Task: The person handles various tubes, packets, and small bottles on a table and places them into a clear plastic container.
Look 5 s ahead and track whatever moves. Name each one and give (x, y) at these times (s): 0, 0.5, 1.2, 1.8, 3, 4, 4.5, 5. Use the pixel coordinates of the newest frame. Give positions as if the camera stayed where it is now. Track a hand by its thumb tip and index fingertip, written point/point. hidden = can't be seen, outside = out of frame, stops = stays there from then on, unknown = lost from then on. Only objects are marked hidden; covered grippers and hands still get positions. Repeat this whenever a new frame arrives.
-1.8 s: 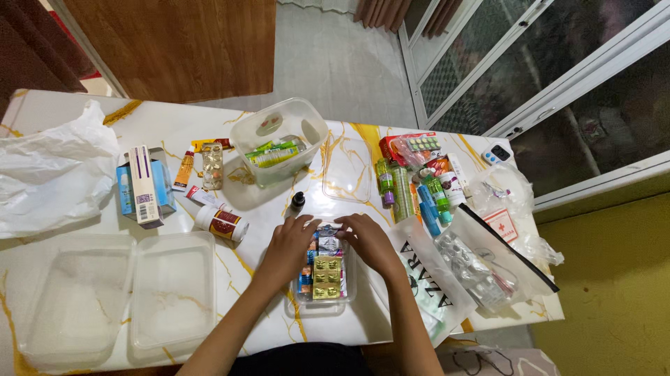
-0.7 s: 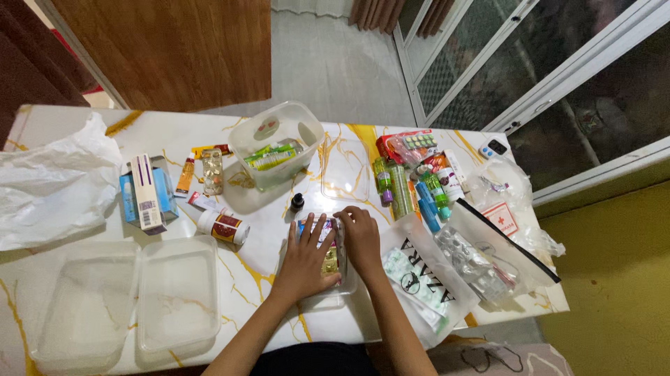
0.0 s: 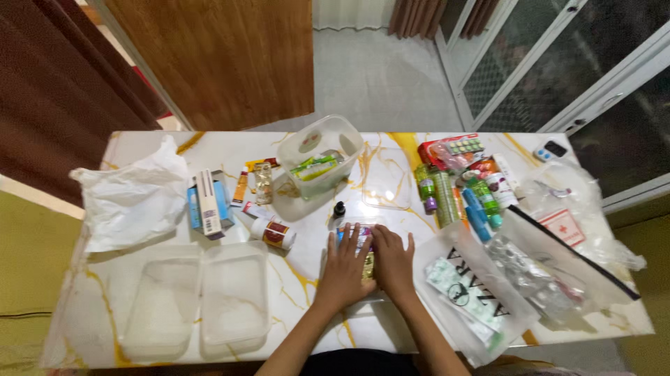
stack of gold, silver and blue blister packs: (365, 261) (365, 261) (365, 261) (365, 261) (365, 261) (356, 265) (357, 266) (341, 219)
left hand: (373, 281)/(367, 235) (375, 285)/(363, 238) (373, 288)/(361, 233) (366, 281)/(366, 240) (369, 285)/(357, 237) (351, 265)/(348, 226) (355, 262)/(349, 237) (350, 225)/(331, 201)
right hand: (375, 249)/(375, 229) (377, 254)/(375, 231) (378, 248)/(369, 229) (378, 240)/(370, 223) (386, 236)/(372, 223) (368, 278)/(363, 220) (377, 272)/(375, 240) (351, 238)/(356, 197)

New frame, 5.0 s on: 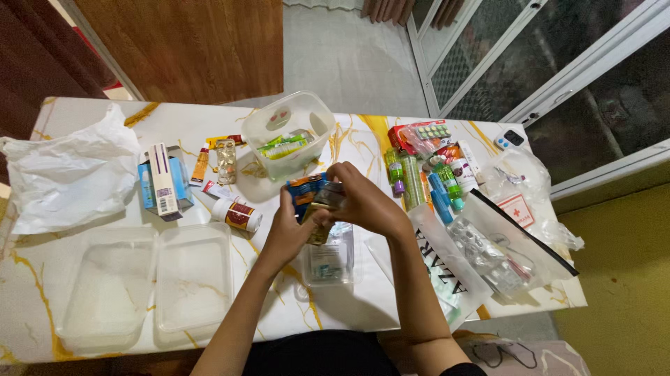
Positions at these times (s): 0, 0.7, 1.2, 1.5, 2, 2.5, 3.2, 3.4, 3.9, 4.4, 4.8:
stack of gold, silver and blue blister packs: (315, 204) (270, 235) (277, 240) (274, 241) (253, 238) (250, 236) (249, 238) (251, 239) (266, 237) (298, 236) (302, 234)
zip bag of brown tablets: hidden hidden hidden (331, 248) (357, 213) (366, 224) (335, 252) (323, 258) (324, 254) (331, 256) (331, 256)
zip bag of teal pills: (328, 261) (324, 253) (321, 233) (296, 236) (273, 234) (267, 234) (266, 238) (268, 238) (285, 234) (326, 234) (337, 236)
left hand: (322, 210)/(302, 186) (261, 225)/(275, 226) (267, 233)/(288, 220) (264, 234)/(273, 225) (237, 228)/(251, 221) (234, 227)/(248, 223) (235, 226)/(251, 225) (237, 226)/(253, 224) (252, 225)/(266, 222) (291, 225)/(302, 223) (295, 223)/(304, 220)
right hand: (323, 223)/(329, 181) (336, 250)/(339, 231) (329, 225)/(332, 206) (331, 229)/(329, 219) (376, 201)/(376, 199) (378, 198)/(377, 194) (343, 229)/(339, 228) (326, 247)/(326, 239) (329, 275)/(320, 242) (349, 222)/(348, 198) (347, 215)/(348, 199)

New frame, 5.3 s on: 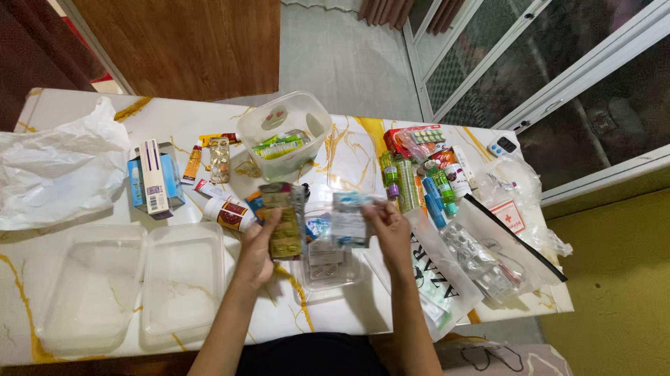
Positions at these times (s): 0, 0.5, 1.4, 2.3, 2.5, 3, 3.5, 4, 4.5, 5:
stack of gold, silver and blue blister packs: (283, 222) (275, 224) (288, 231) (363, 223) (361, 227) (346, 235) (345, 240) (347, 238) (336, 242) (329, 240)
zip bag of teal pills: (352, 219) (320, 248) (321, 245) hidden hidden hidden hidden hidden hidden hidden
left hand: (276, 215)/(283, 210) (269, 214)/(277, 209) (285, 219)/(288, 214) (321, 233)/(308, 216) (319, 235)/(306, 219) (323, 238)/(318, 217) (336, 253)/(332, 217) (326, 246)/(319, 213) (332, 269)/(325, 223) (329, 270)/(317, 215)
right hand: (365, 210)/(365, 203) (330, 241)/(336, 219) (323, 246)/(321, 232) (362, 221)/(375, 203) (360, 226)/(372, 211) (345, 233)/(362, 216) (346, 238)/(358, 228) (353, 231)/(365, 215) (341, 240)/(354, 214) (334, 247)/(339, 219)

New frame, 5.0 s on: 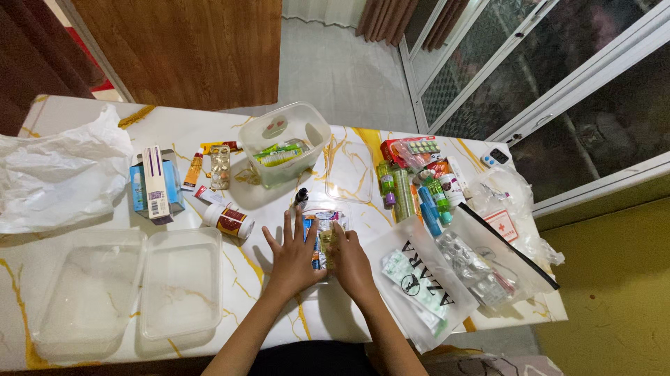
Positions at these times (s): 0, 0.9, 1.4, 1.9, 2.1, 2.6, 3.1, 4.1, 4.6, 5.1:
clear plastic lid: (349, 171) (349, 171) (349, 171) (349, 171) (349, 171) (349, 171) (350, 170) (334, 242) (322, 239) (324, 242)
left hand: (326, 274)/(315, 219) (321, 274)/(303, 210) (320, 284)/(321, 227) (328, 278)/(327, 225) (334, 277)/(332, 233) (335, 275)/(330, 234) (335, 276)/(331, 234) (288, 222)/(293, 211) (298, 231)/(291, 223) (298, 236)/(295, 219)
right hand: (331, 251)/(336, 223) (317, 251)/(323, 227) (335, 246)/(336, 228) (328, 254)/(333, 239) (341, 242)/(343, 231) (350, 203)/(349, 197) (349, 203)/(352, 200) (355, 194)/(353, 195) (331, 199)/(329, 196) (330, 203)/(329, 200)

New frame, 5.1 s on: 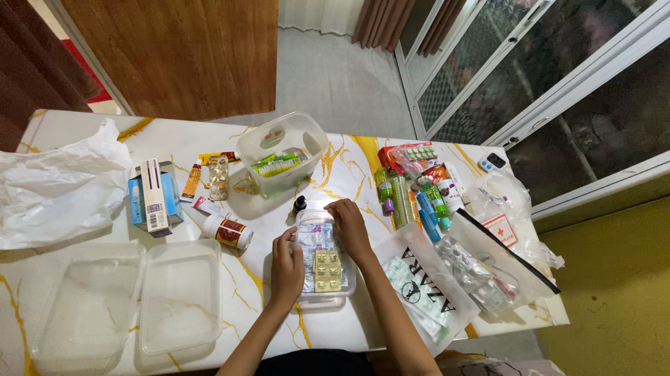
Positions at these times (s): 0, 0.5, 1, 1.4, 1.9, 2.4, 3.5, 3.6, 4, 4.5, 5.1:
small clear plastic container: (322, 258) (322, 258) (322, 258) (322, 258) (322, 258) (322, 258) (322, 258) (323, 255) (339, 248) (352, 170) (356, 162)
clear plastic lid: (323, 253) (323, 253) (324, 252) (324, 252) (324, 252) (322, 252) (323, 252) (323, 252) (339, 245) (352, 167) (357, 159)
stack of gold, silver and blue blister packs: (326, 264) (326, 264) (326, 264) (326, 264) (326, 264) (326, 264) (326, 264) (326, 262) (343, 256) (354, 174) (355, 162)
left hand: (298, 246)/(294, 229) (323, 249)/(319, 218) (324, 249)/(317, 218) (323, 249)/(317, 218) (325, 250)/(317, 218) (330, 264)/(322, 230) (317, 266)/(300, 235) (315, 269)/(291, 240) (326, 267)/(310, 235) (348, 191)/(328, 172) (348, 188)/(331, 169)
right hand: (330, 212)/(328, 209) (323, 238)/(334, 211) (324, 237)/(334, 210) (324, 237)/(334, 210) (325, 236)/(334, 211) (334, 250)/(345, 224) (342, 252)/(355, 233) (344, 258)/(354, 240) (367, 253)/(363, 240) (375, 170)/(379, 159) (352, 173)/(355, 156)

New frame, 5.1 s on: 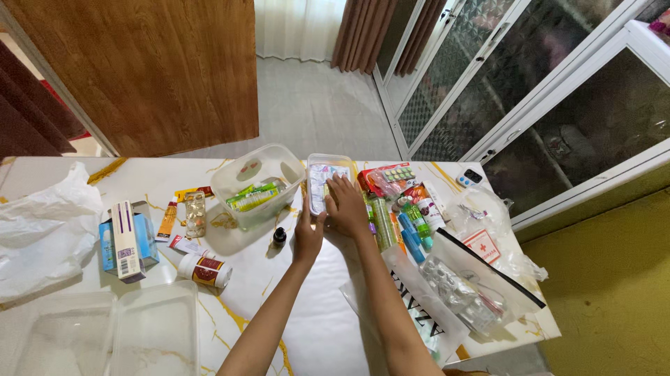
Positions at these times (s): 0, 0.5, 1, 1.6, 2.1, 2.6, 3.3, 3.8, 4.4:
small dark bottle: (278, 238) (278, 238) (278, 238) (278, 238) (278, 238) (253, 251) (228, 257) stops
translucent tub with green sachets: (258, 187) (258, 187) (258, 187) (258, 187) (258, 187) (258, 187) (275, 208) (297, 280) (312, 276)
left hand: (324, 214)/(306, 195) (322, 215)/(308, 196) (316, 243)/(302, 215) (296, 287)/(296, 261) (279, 293)/(258, 267) (265, 271)/(262, 247) (240, 264)/(241, 252) (240, 266)/(248, 261) (267, 328)/(248, 296)
right hand: (327, 198)/(330, 180) (333, 202)/(332, 192) (324, 223)/(330, 203) (298, 265)/(308, 239) (292, 223)/(289, 200) (274, 251)/(266, 237) (283, 246)/(282, 240) (327, 330)/(318, 326) (310, 274)/(305, 271)

